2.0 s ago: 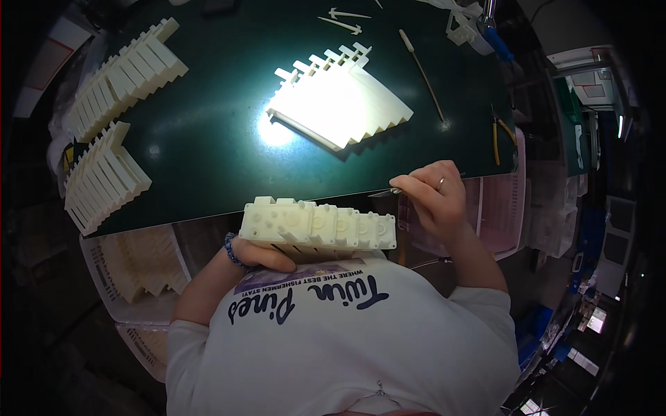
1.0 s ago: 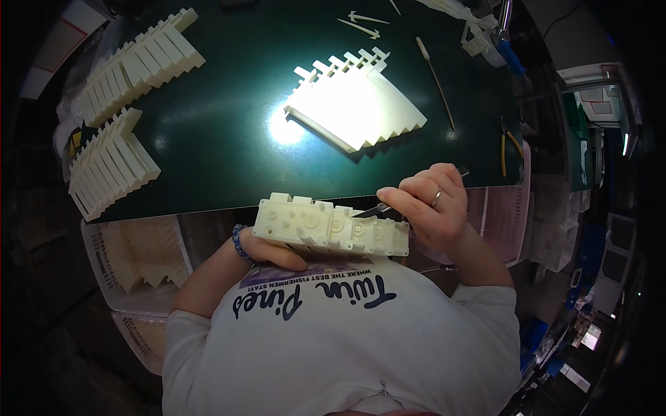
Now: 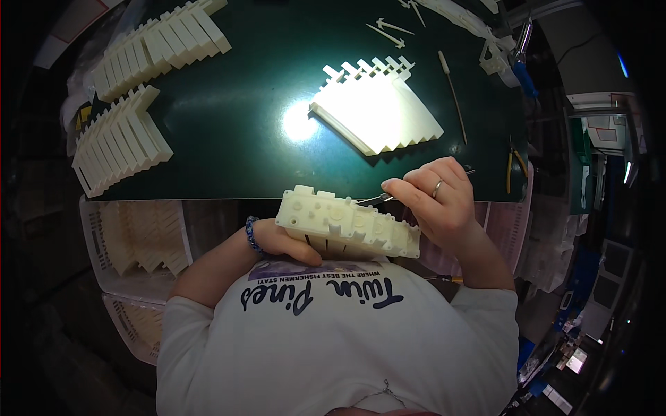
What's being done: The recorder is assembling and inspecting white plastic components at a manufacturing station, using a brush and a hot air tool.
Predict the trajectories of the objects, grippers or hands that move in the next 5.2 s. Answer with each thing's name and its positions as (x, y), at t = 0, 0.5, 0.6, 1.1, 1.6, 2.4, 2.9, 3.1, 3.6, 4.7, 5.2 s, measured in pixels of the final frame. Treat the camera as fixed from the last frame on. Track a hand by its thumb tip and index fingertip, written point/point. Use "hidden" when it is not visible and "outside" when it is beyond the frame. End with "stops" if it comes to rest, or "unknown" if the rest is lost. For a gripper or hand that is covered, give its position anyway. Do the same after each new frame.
stack of white plastic cartridges: (348, 227) (265, 161) (239, 139) (263, 111) (295, 80) (285, 85) (295, 54) stops
stack of white plastic cartridges: (375, 108) (375, 108) (375, 108) (397, 106) (424, 105) (424, 105) (424, 105) (412, 100) (379, 123) (308, 221) (309, 224)
slim metal craft knife: (384, 198) (438, 165) (446, 161) (474, 143) (474, 143) (474, 143) (474, 143) (474, 143) (474, 143) (442, 179) (429, 195)
left hand: (315, 268)/(351, 229) (239, 191)/(277, 137) (210, 158)/(240, 116) (233, 120)/(257, 94) (266, 79)/(294, 69) (243, 139)/(224, 115) (276, 116)/(270, 93) (362, 121)/(372, 108) (370, 95)/(399, 103) (242, 265)/(286, 200) (240, 258)/(286, 193)
right hand: (405, 194)/(397, 183) (465, 132)/(464, 119) (459, 131)/(460, 114) (378, 124)/(363, 96) (289, 138)/(275, 103) (317, 108)/(333, 69) (361, 91)/(381, 53) (458, 112)/(467, 99) (434, 140)/(433, 124) (449, 180)/(441, 170) (441, 192)/(433, 186)

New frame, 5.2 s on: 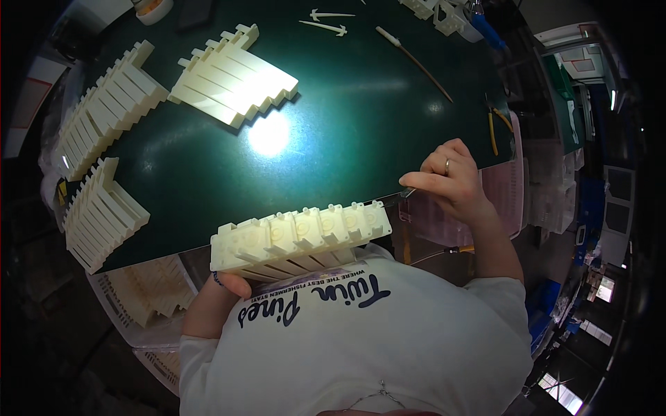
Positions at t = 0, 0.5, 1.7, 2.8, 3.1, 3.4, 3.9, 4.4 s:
stack of white plastic cartridges: (299, 242) (302, 245) (306, 245) (313, 242) (314, 241) (322, 240) (325, 245) (321, 216)
slim metal craft knife: (408, 191) (410, 186) (383, 203) (364, 204) (357, 204) (354, 181) (335, 181) (384, 93)
left hand: (238, 301)/(262, 227) (248, 318)/(272, 237) (251, 307)/(278, 239) (263, 307)/(289, 241) (264, 306)/(294, 244) (271, 308)/(301, 254) (270, 304)/(305, 250) (265, 271)/(304, 214)
right hand: (421, 184)/(410, 181) (416, 184)/(408, 178) (398, 191)/(389, 188) (376, 191)/(364, 186) (370, 193)/(356, 188) (362, 177)/(350, 175) (349, 170)/(334, 168) (347, 167)/(317, 150)

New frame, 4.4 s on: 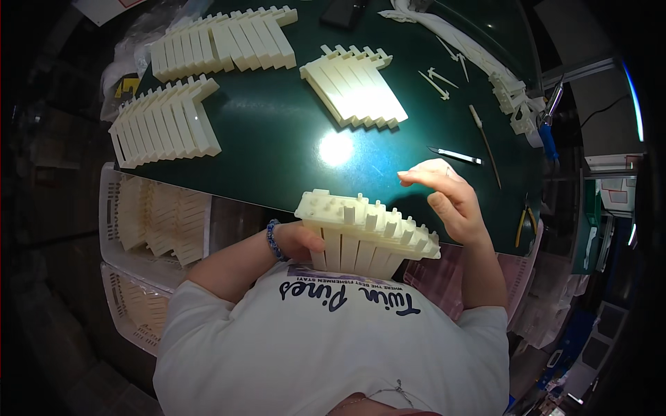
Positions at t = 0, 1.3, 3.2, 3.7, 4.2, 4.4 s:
stack of white plastic cartridges: (354, 88) (353, 86) (386, 147) (401, 156) (417, 171) (423, 158)
stack of white plastic cartridges: (364, 233) (269, 122) (342, 141) (335, 158) (348, 151) (334, 134)
left hand: (317, 247)/(363, 221) (215, 125)/(248, 99) (298, 194)/(316, 182) (255, 173)/(265, 148) (303, 161)/(285, 128) (295, 159)/(264, 110)
right hand: (424, 196)/(408, 173) (347, 111)/(344, 79) (305, 176)/(309, 157) (410, 167)/(418, 161) (442, 184)/(435, 184) (444, 185)/(442, 181)

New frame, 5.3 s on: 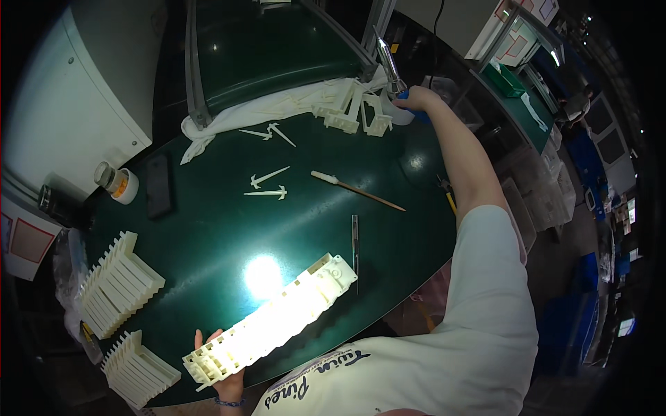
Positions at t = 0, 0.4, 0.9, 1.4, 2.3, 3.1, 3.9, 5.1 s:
stack of white plastic cartridges: (310, 292) (316, 274) (316, 268) (316, 268) (318, 269) (320, 271) hidden (322, 273)
stack of white plastic cartridges: (234, 348) (231, 336) (232, 331) (231, 332) (232, 331) (234, 334) hidden (235, 334)
chrome hot air gun with blue handle: (396, 83) (471, 71) (466, 130) (455, 117) (464, 127) (459, 121) (458, 141) (453, 151)
left hand: (227, 353)/(200, 331) (231, 347)/(201, 325) (245, 349)/(208, 326) (238, 348)/(210, 327) (249, 349)/(209, 326) (248, 349)/(211, 325) unknown
right hand: (398, 101)/(412, 97) (457, 81)/(461, 71) (459, 136)/(470, 119) (449, 123)/(464, 115) (455, 131)/(474, 109) (454, 119)/(472, 96) (450, 133)/(473, 103) (445, 135)/(475, 91)

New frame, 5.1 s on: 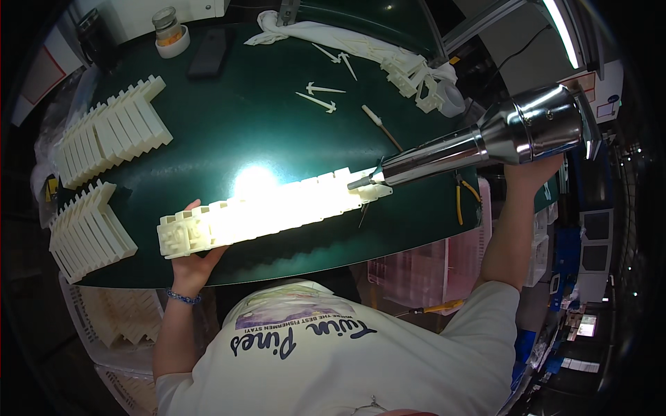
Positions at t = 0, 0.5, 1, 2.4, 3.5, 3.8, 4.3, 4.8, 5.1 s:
stack of white plastic cartridges: (336, 194) (337, 195) (337, 195) (337, 196) (335, 206) (340, 201) (340, 204) (339, 211) (340, 206)
chrome hot air gun with blue handle: (507, 133) (500, 128) (494, 116) (485, 108) (483, 129) (483, 112) (485, 115) (486, 127) (481, 120)
left hand: (197, 231)/(200, 205) (205, 234)/(199, 206) (203, 233)/(199, 206) (212, 241)/(200, 207) (194, 231)/(202, 205) (183, 225)/(202, 205) stops
right hand: (503, 123)/(533, 109) (496, 119)/(528, 102) (492, 108)/(524, 94) (480, 102)/(520, 84) (491, 109)/(545, 92) (481, 105)/(531, 82) (512, 117)/(536, 88) (539, 124)/(534, 88) (545, 118)/(525, 81)

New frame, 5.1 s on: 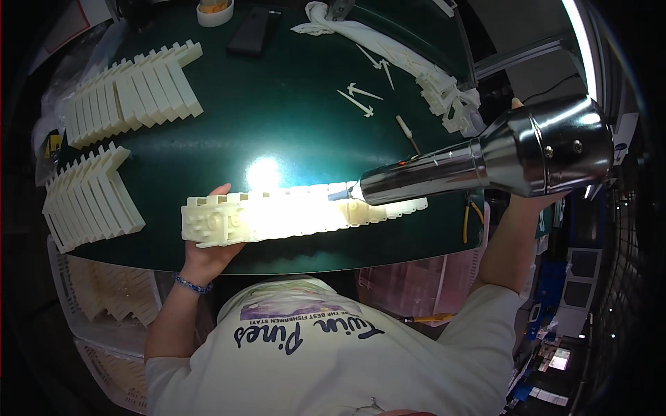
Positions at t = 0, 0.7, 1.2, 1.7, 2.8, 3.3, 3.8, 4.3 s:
chrome hot air gun with blue handle: (510, 154) (514, 148) (514, 159) (505, 138) (490, 90) (479, 85) (495, 101) (500, 114)
left hand: (201, 208)/(227, 188) (199, 206)/(229, 188) (211, 212)/(231, 188) (210, 212)/(231, 190) (247, 238)/(234, 192) (250, 241)/(234, 193) (248, 235)/(235, 192) (230, 224)/(235, 191)
right hand: (565, 165)/(554, 128) (568, 159)/(548, 124) (567, 150)/(540, 112) (558, 123)/(522, 82) (485, 87)/(513, 68) (496, 78)/(504, 64) (486, 93)/(522, 71) (497, 95)/(525, 77)

